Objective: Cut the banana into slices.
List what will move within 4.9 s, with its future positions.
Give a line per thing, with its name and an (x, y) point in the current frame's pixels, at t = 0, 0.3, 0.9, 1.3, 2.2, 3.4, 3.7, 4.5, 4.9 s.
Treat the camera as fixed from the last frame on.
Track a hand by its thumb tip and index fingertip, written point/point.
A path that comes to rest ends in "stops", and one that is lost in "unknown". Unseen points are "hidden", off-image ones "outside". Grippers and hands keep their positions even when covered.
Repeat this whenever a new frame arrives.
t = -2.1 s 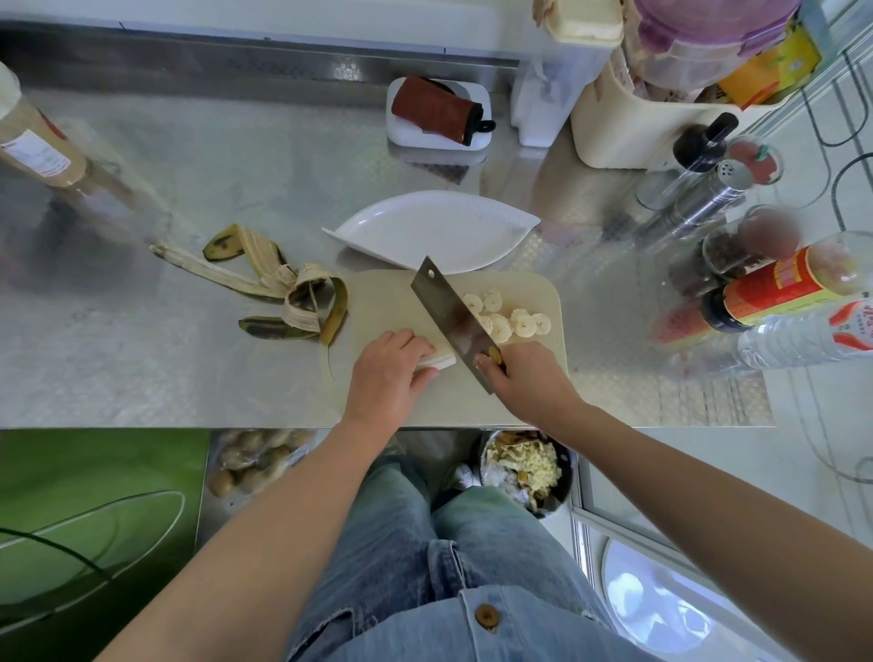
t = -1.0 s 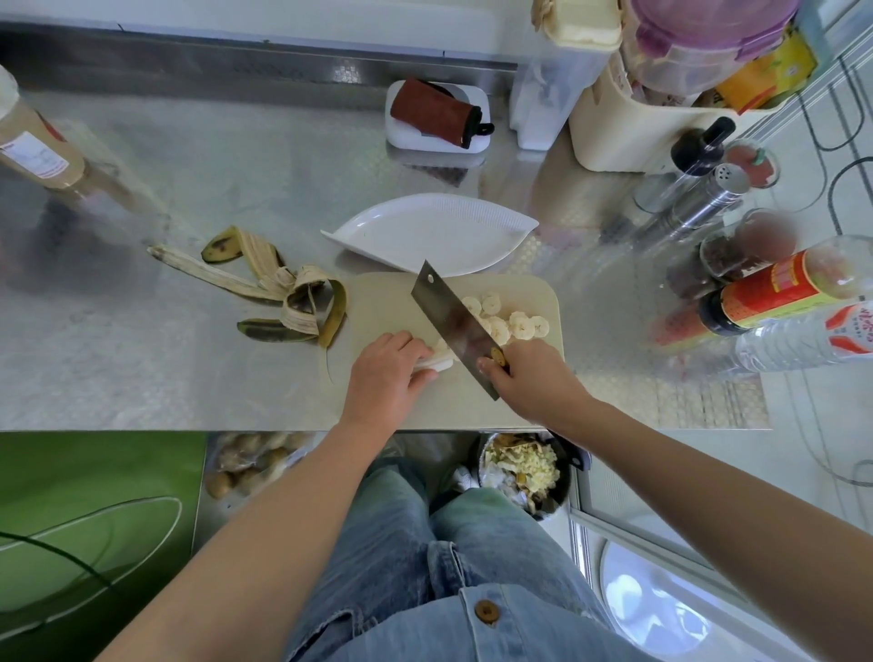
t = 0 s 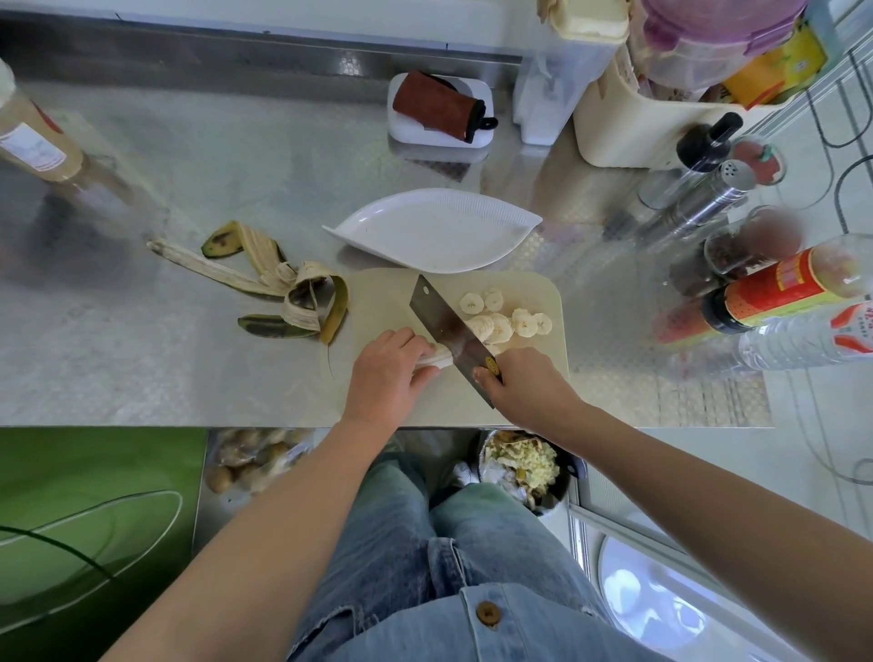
steel cleaver with black handle: (460, 341) (451, 341) (476, 320) (480, 332) (477, 332) (470, 338) (458, 335) (464, 336) (458, 325)
left hand: (431, 375)/(424, 355) (431, 373)/(424, 354) (440, 366)/(436, 340) (434, 369)/(431, 347) (435, 370)/(433, 348) (436, 372)/(432, 349) (436, 369)/(432, 347) (435, 371)/(432, 348) (437, 374)/(427, 342)
right hand: (478, 364)/(506, 391) (469, 368)/(498, 392) (497, 347)/(528, 378) (496, 353)/(529, 380) (494, 352)/(526, 379) (489, 359)/(516, 386) (476, 362)/(504, 392) (485, 359)/(512, 386) (478, 353)/(507, 383)

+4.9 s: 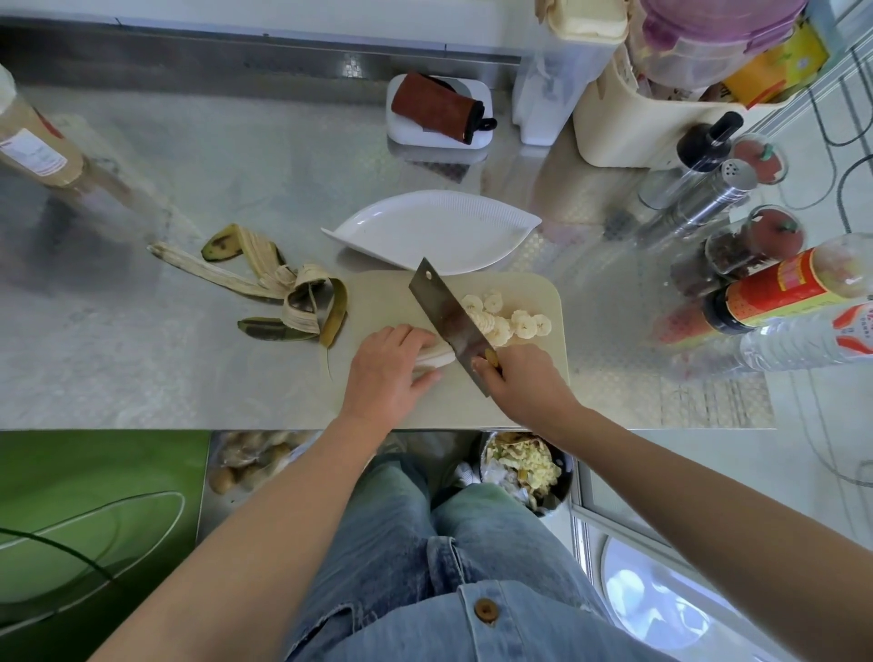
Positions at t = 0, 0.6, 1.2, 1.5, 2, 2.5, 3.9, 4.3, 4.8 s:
steel cleaver with black handle: (457, 328) (455, 338) (464, 336) (464, 341) (463, 330) (464, 340) (474, 337) (467, 341) (461, 330)
right hand: (477, 355)/(506, 386) (476, 363)/(503, 390) (483, 359)/(514, 389) (481, 363)/(509, 390) (482, 356)/(510, 389) (483, 364)/(515, 392) (492, 359)/(524, 387) (486, 365)/(517, 392) (482, 355)/(511, 388)

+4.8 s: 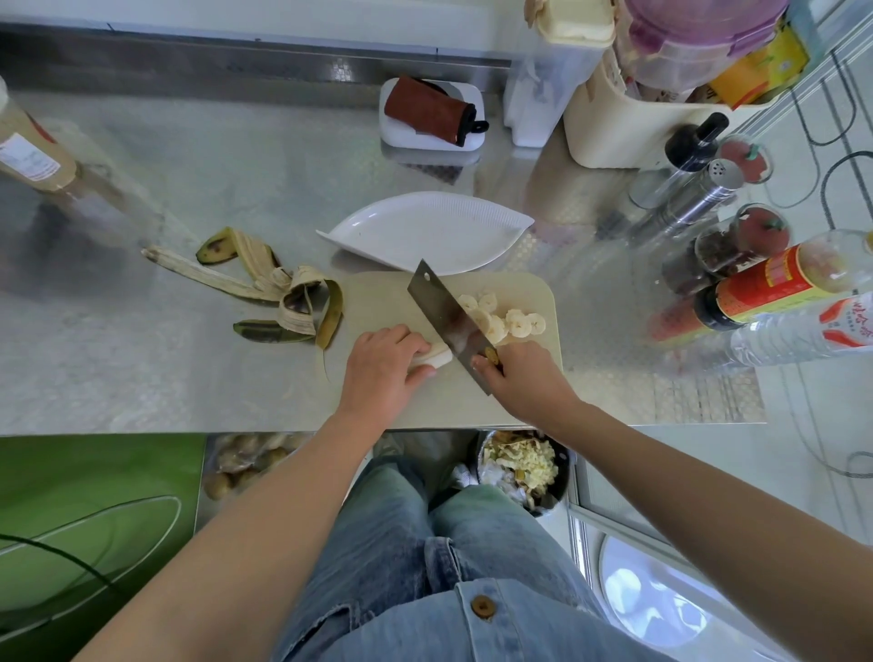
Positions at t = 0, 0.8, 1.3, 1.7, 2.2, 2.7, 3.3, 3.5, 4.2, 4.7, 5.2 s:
steel cleaver with black handle: (456, 329) (448, 337) (460, 327) (455, 335) (447, 333) (458, 340) (450, 333) (446, 334) (438, 340) (465, 321) (461, 336)
right hand: (477, 354)/(506, 386) (467, 364)/(494, 390) (480, 351)/(509, 379) (473, 360)/(504, 390) (465, 357)/(497, 386) (475, 362)/(507, 389) (471, 355)/(503, 384) (468, 355)/(501, 383) (461, 362)/(488, 386) (485, 345)/(520, 372) (480, 357)/(513, 376)

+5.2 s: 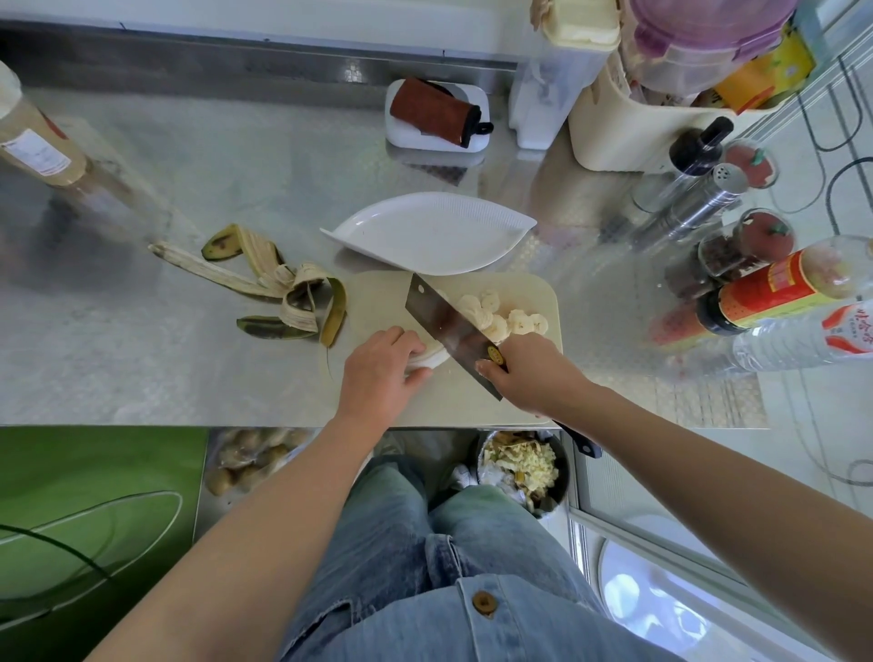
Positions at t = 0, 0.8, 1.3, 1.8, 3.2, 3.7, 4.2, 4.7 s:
steel cleaver with black handle: (461, 336) (463, 334) (455, 347) (458, 335) (441, 340) (453, 334) (444, 342) (451, 335)
right hand: (480, 357)/(512, 376) (484, 356)/(518, 381) (476, 373)/(506, 397) (482, 359)/(499, 376) (460, 366)/(486, 391) (476, 358)/(506, 382) (466, 367)/(492, 394) (473, 359)/(503, 384)

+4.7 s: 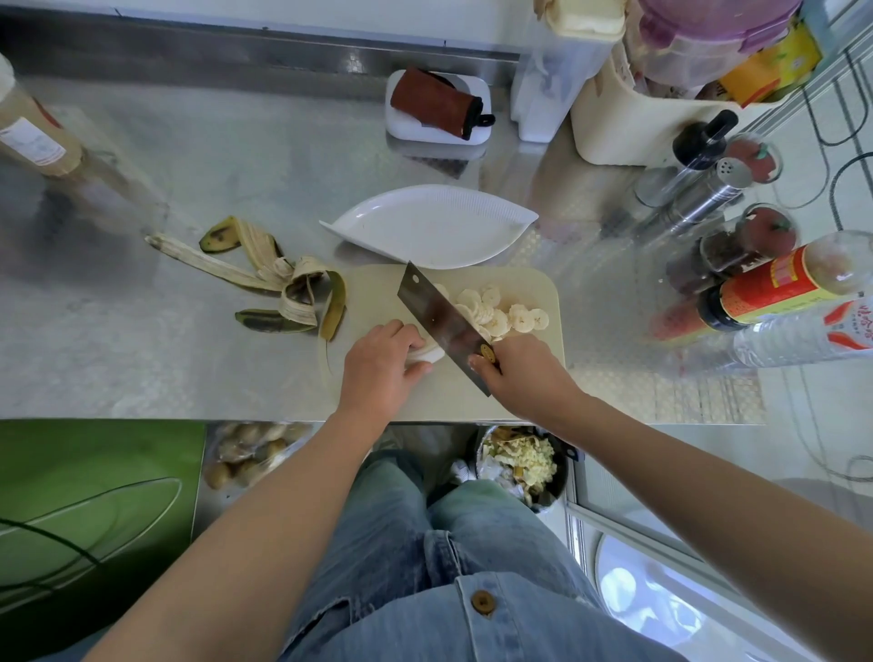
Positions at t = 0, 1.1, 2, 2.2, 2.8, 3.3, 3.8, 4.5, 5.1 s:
steel cleaver with black handle: (452, 329) (449, 331) (451, 326) (449, 328) (444, 335) (434, 337) (443, 322) (440, 336) (441, 321)
right hand: (474, 354)/(503, 378) (470, 353)/(501, 382) (471, 348)/(506, 374) (471, 349)/(505, 376) (465, 358)/(495, 381) (455, 361)/(483, 387) (464, 347)/(497, 374) (464, 358)/(496, 383) (463, 346)/(492, 376)

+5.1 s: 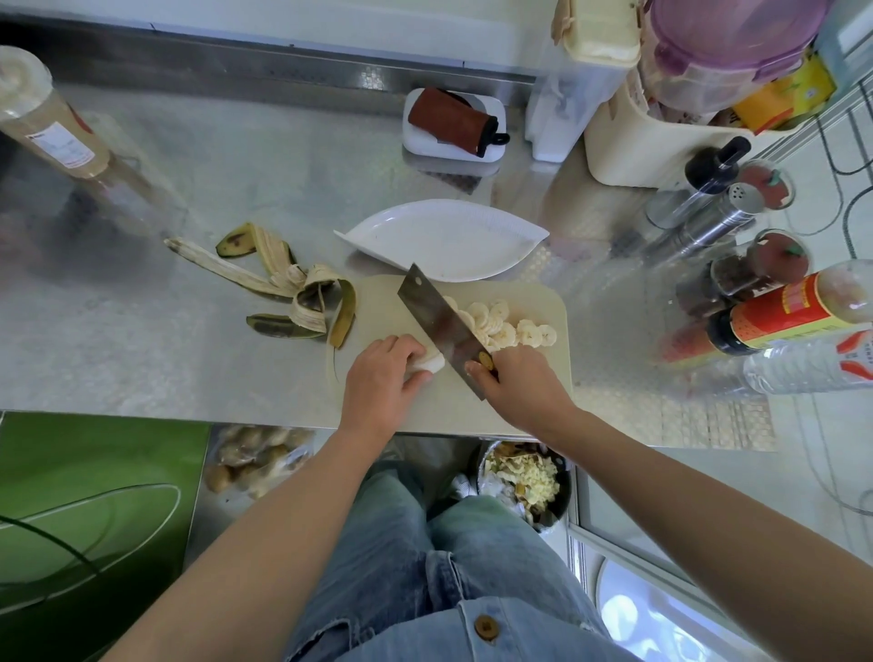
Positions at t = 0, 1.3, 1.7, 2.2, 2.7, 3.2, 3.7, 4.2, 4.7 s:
steel cleaver with black handle: (449, 333) (450, 342) (443, 345) (443, 335) (441, 342) (440, 341) (440, 343) (431, 343) (438, 342)
right hand: (470, 359)/(497, 390) (470, 364)/(499, 393) (463, 371)/(491, 398) (464, 363)/(494, 394) (461, 370)/(490, 395) (461, 368)/(490, 397) (461, 372)/(491, 398) (451, 370)/(480, 399) (458, 366)/(490, 395)

